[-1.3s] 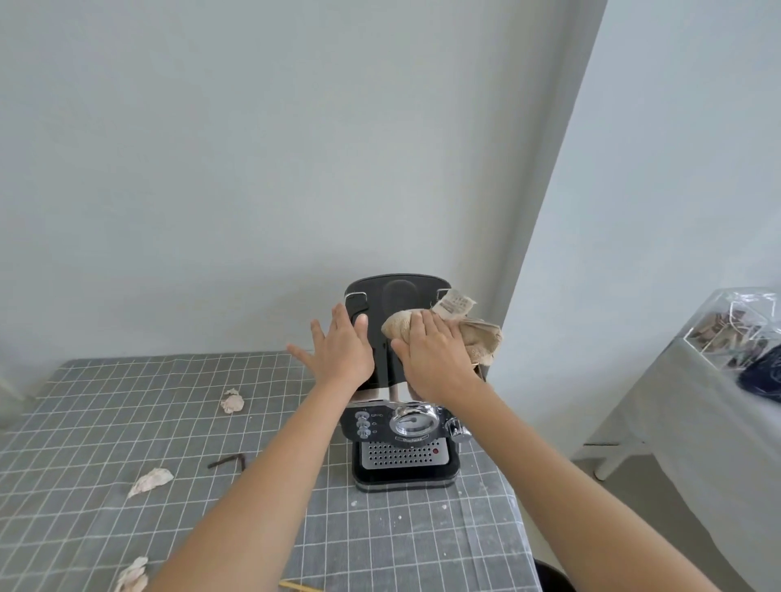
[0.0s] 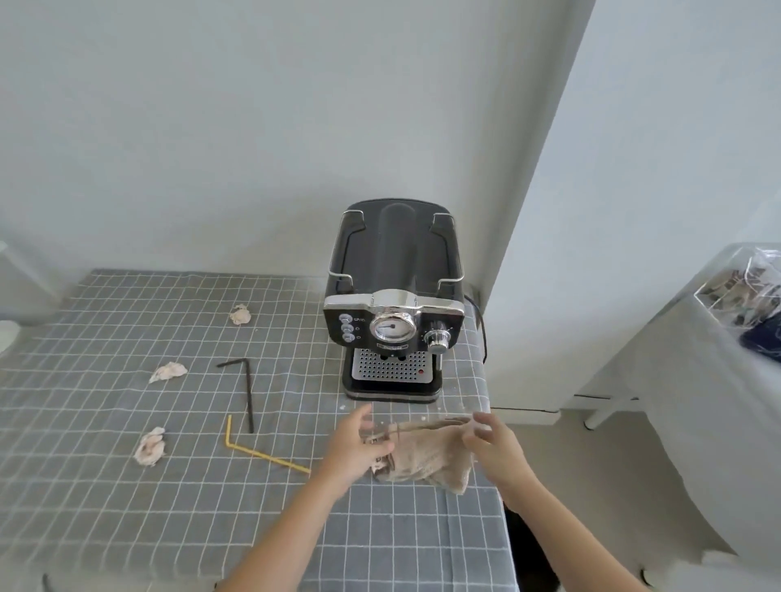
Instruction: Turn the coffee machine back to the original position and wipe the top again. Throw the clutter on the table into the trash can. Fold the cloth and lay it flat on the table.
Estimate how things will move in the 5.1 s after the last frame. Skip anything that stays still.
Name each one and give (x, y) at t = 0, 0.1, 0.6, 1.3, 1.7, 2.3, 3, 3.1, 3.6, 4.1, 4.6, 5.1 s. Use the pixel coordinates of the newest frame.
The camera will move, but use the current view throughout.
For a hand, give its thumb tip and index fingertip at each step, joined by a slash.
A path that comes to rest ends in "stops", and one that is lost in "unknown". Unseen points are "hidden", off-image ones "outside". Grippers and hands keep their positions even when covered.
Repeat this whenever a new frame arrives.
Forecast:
yellow bent straw: (254, 453) (254, 453) (210, 445) (190, 352) (223, 358) (292, 364) (584, 470) (598, 499) (558, 540) (558, 540) hidden hidden
dark brown bent straw: (248, 386) (248, 386) (248, 386) (248, 386) (235, 368) (294, 370) (585, 462) (623, 486) hidden hidden hidden hidden
crumpled tissue: (168, 371) (168, 371) (168, 371) (168, 364) (188, 361) hidden hidden hidden hidden hidden hidden hidden
crumpled tissue: (240, 315) (240, 315) (240, 315) (240, 315) (240, 315) (256, 323) (437, 446) (493, 463) (565, 519) hidden hidden hidden
left hand: (395, 445)/(376, 402) (371, 456)/(348, 420) (181, 456)/(172, 439) (152, 383)/(165, 356) (187, 363)/(191, 359) (248, 324)/(255, 319) (460, 428)/(465, 431) (516, 448)/(520, 454) (564, 488)/(549, 495) (553, 457)/(533, 451) (416, 421)/(415, 412) (411, 423)/(410, 406)
right hand: (464, 436)/(460, 417) (469, 447)/(477, 420) (287, 455)/(285, 448) (236, 380)/(239, 386) (241, 377)/(252, 379) (295, 370)/(289, 377) (575, 465)/(575, 480) (616, 489)/(616, 505) (595, 555)/(615, 532) (590, 517)/(597, 492) (483, 440)/(479, 431) (442, 439)/(434, 443)

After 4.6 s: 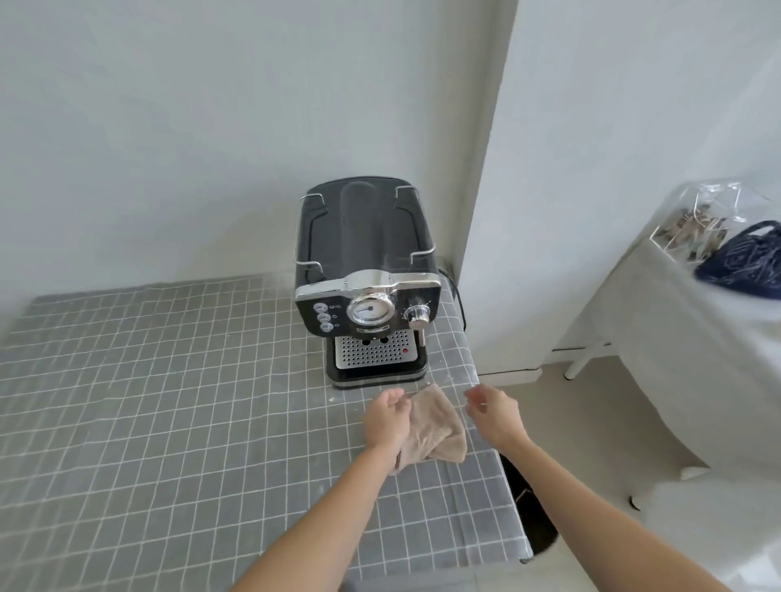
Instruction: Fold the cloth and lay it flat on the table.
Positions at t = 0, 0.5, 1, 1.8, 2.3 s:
beige cloth: (430, 430) (415, 439) (429, 403) (440, 475) (437, 478)
left hand: (407, 400)/(405, 392) (402, 402)/(398, 386) (422, 377)/(426, 387) (401, 516)/(417, 515) (430, 490)/(419, 432)
right hand: (475, 406)/(469, 399) (435, 413)/(428, 418) (443, 432)/(467, 436) (487, 498)/(467, 481) (437, 469)/(453, 423)

